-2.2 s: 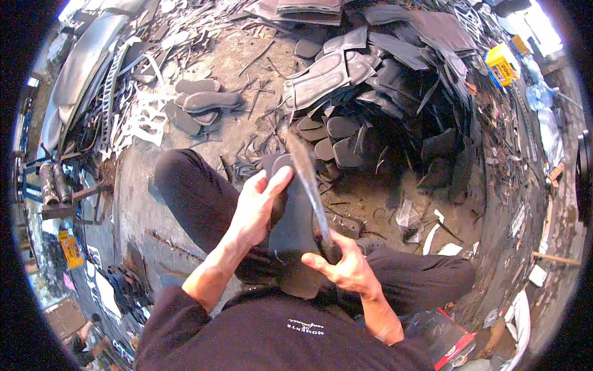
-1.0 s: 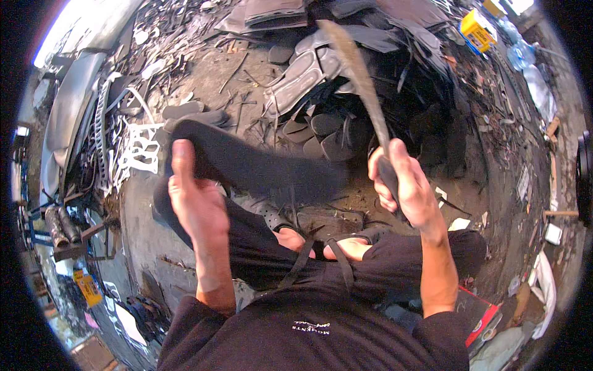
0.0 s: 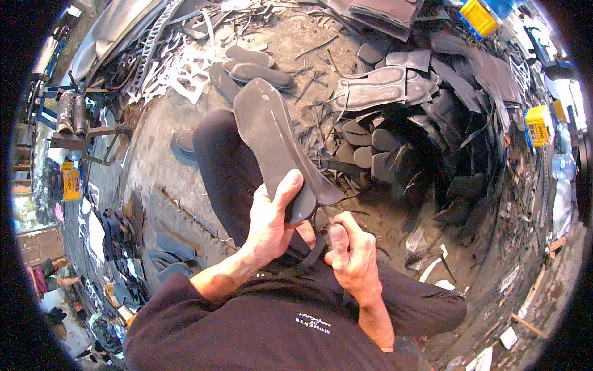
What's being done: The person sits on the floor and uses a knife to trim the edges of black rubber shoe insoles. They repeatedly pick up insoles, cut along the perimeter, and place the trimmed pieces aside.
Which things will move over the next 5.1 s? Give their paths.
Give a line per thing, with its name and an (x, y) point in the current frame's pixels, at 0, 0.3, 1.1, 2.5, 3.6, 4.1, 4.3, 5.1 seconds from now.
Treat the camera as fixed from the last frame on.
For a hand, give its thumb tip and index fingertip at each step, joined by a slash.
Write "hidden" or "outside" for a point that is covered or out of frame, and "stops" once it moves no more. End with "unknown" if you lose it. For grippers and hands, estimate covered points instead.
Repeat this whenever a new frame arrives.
long knife with black handle: (321, 206) (305, 183) (452, 187) (462, 189) (393, 181) (382, 150) (377, 140) (395, 168)
black rubber insole: (276, 148) (271, 153) (391, 200) hidden hidden hidden hidden hidden
black rubber insole: hidden hidden hidden (344, 60) (367, 146) (361, 148) (359, 150) (350, 182)
black rubber insole: hidden hidden hidden (374, 57) (413, 148) (409, 152) (405, 153) (425, 226)
left hand: (292, 171)/(303, 176) (289, 187)/(300, 188) (351, 238)/(358, 230) (343, 63)/(332, 77) (385, 165)/(356, 139) (377, 174)/(353, 141) (372, 176)/(348, 143) (338, 195)/(333, 185)
right hand: (333, 224)/(332, 229) (316, 200)/(317, 211) (413, 196)/(420, 195) (431, 226)/(433, 219) (378, 225)/(381, 226) (370, 208)/(378, 185) (364, 200)/(373, 177) (349, 217)/(352, 198)

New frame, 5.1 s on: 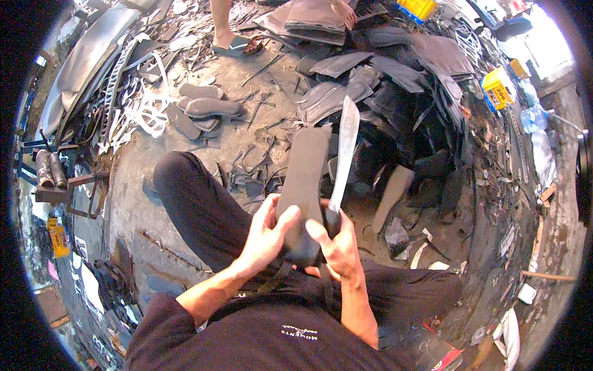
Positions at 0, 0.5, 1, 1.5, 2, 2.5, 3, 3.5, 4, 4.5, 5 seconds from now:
long knife with black handle: (343, 167) (325, 236) (325, 211) (397, 130) (284, 206) (268, 203) (243, 141) (267, 183) (312, 202) (309, 216) (319, 192)
black rubber insole: (303, 190) (289, 245) (299, 265) (290, 171) (231, 162) (230, 184) (233, 191) (255, 209) (276, 232) (261, 224) (286, 269)
left hand: (293, 204)/(288, 196) (297, 198)/(308, 206) (323, 247)/(329, 238) (250, 154)/(253, 150) (243, 172)/(256, 172) (244, 210)/(249, 206) (247, 220)/(254, 218) (238, 169)/(250, 168) (289, 201)/(288, 197) (281, 220)/(277, 199) (301, 277)/(296, 256)
right hand: (307, 222)/(310, 205) (334, 259)/(341, 250) (365, 240)/(373, 245) (416, 159)/(391, 196) (299, 241)/(302, 238) (282, 216)/(286, 231) (259, 177)/(262, 178) (280, 224)/(281, 221) (316, 210)/(313, 215) (337, 239)/(333, 251) (329, 224)/(324, 242)

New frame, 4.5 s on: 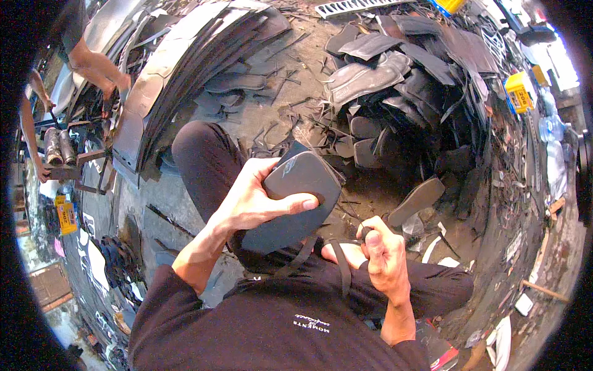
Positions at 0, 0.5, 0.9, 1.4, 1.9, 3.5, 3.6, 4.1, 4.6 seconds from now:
long knife with black handle: (341, 199) (352, 175) (360, 158) (309, 195) (303, 184) (419, 185) (412, 161) (348, 187) (353, 153)
black rubber insole: (292, 206) (314, 255) (251, 105) (251, 137) (252, 141) hidden hidden hidden hidden
black rubber insole: (415, 201) (415, 201) (415, 201) (415, 201) (415, 201) (403, 163) (378, 135) (352, 125) (353, 139)
left hand: (315, 203)/(310, 180) (329, 264)/(323, 241) (268, 142)/(267, 139) (276, 148)/(278, 155) (273, 167)/(271, 163) (360, 179)/(353, 160) (367, 176)/(361, 161) (338, 145)/(344, 153) (348, 167)/(351, 167)
right hand: (371, 226)/(361, 238) (361, 210)/(351, 228) (378, 196)/(356, 215) (333, 231)/(332, 232) (322, 212)/(325, 219) (393, 185)/(390, 187) (375, 183)/(369, 178) (370, 222)/(362, 225) (365, 183)/(362, 187)

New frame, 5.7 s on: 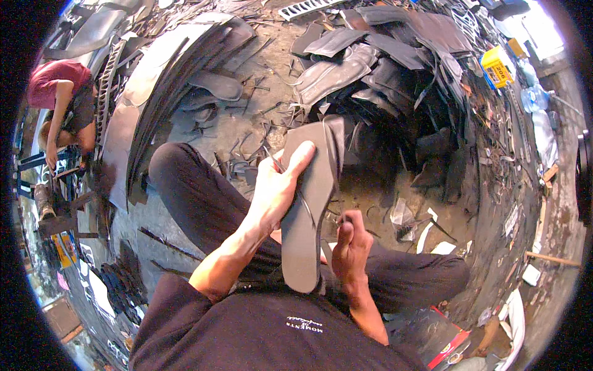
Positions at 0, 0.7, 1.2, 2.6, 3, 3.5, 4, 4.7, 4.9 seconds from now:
long knife with black handle: (310, 209) (320, 178) (326, 155) (318, 195) (332, 216) (324, 202) (303, 155) (262, 196) (242, 181)
black rubber insole: (308, 204) (307, 237) (263, 133) (292, 224) (297, 242) (332, 268) (244, 155) (214, 169) (217, 182)
left hand: (311, 147)/(315, 152) (328, 243)/(320, 223) (280, 150)/(275, 140) (295, 173)/(305, 176) (311, 201)/(321, 205) (341, 242)/(349, 232) (265, 163)/(262, 159) (245, 193)/(248, 189) (250, 211)/(250, 205)
right hand: (342, 221)/(341, 217) (361, 226)/(360, 238) (346, 200)/(335, 216) (312, 246)/(316, 236) (352, 248)/(353, 238) (361, 220)/(360, 223) (323, 201)/(319, 206) (287, 221)/(293, 222) (271, 212)/(279, 216)

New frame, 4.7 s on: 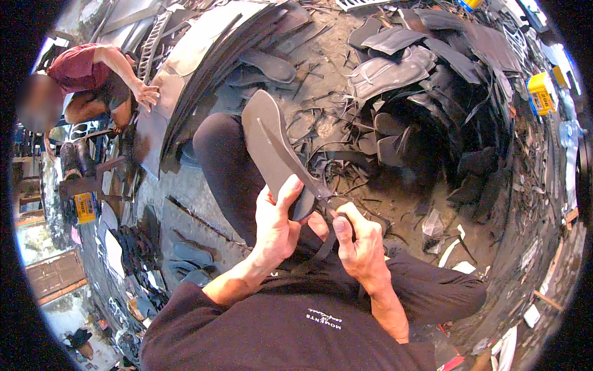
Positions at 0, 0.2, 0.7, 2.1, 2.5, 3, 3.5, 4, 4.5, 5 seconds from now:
long knife with black handle: (310, 185) (291, 166) (413, 163) (384, 197) (383, 150) (400, 121) (422, 133) (373, 188) (432, 170) (362, 185)
black rubber insole: (278, 153) (276, 165) (271, 72) (258, 81) stops
black rubber insole with white scuff: hidden hidden hidden (340, 112) (353, 127) (378, 162) (357, 188) (324, 207) (329, 157) (307, 115)
black rubber insole: hidden hidden hidden (390, 104) (404, 123) (428, 160) (431, 238) stops
left hand: (294, 180)/(296, 176) (296, 199)/(295, 193) (306, 87)/(270, 94) (356, 123)/(348, 118) (374, 149)/(367, 132) (391, 188)/(385, 169) (345, 228)/(350, 206) (356, 177)/(347, 170) (303, 116)/(301, 115) (332, 143)/(325, 134)
right hand: (333, 216)/(336, 217) (317, 203)/(321, 207) (419, 186)/(392, 202) (381, 238)/(380, 235) (386, 210)/(379, 214) (393, 183)/(388, 172) (419, 159)/(395, 155) (398, 231)/(394, 230) (435, 210)/(409, 219) (372, 241)/(371, 237)

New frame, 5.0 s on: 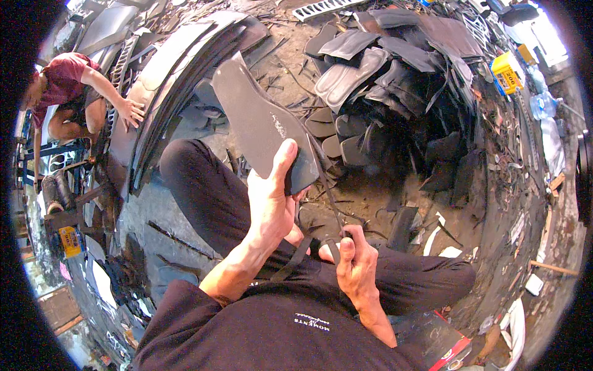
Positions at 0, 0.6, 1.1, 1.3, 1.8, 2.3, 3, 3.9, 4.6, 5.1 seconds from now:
long knife with black handle: (326, 185) (341, 179) (426, 110) (374, 157) (336, 211) (381, 154) (296, 195) (461, 219) (445, 206) (377, 219)
black rubber insole with white scuff: (264, 125) (311, 153) (361, 225) (329, 183) (303, 234) (318, 220) (240, 159) (435, 180) hidden hidden
black rubber insole: (403, 229) (403, 229) (403, 229) (403, 229) (403, 229) (403, 229) (403, 229) hidden hidden (395, 144)
left hand: (289, 148)/(284, 142) (326, 203)/(324, 188) (343, 291)/(352, 256) (331, 238)/(336, 222) (317, 177)/(327, 184) (325, 164)/(328, 168) (268, 171)/(274, 173) (342, 201)/(333, 203) (398, 237)/(405, 229) (372, 138)/(372, 147)
right hand: (344, 238)/(343, 234) (351, 226)/(349, 223) (420, 142)/(401, 151) (340, 215)/(346, 198) (347, 242)/(354, 231) (402, 175)/(391, 197) (314, 229)/(320, 223) (432, 225)/(426, 223) (415, 218)/(412, 215) (396, 226)/(380, 231)

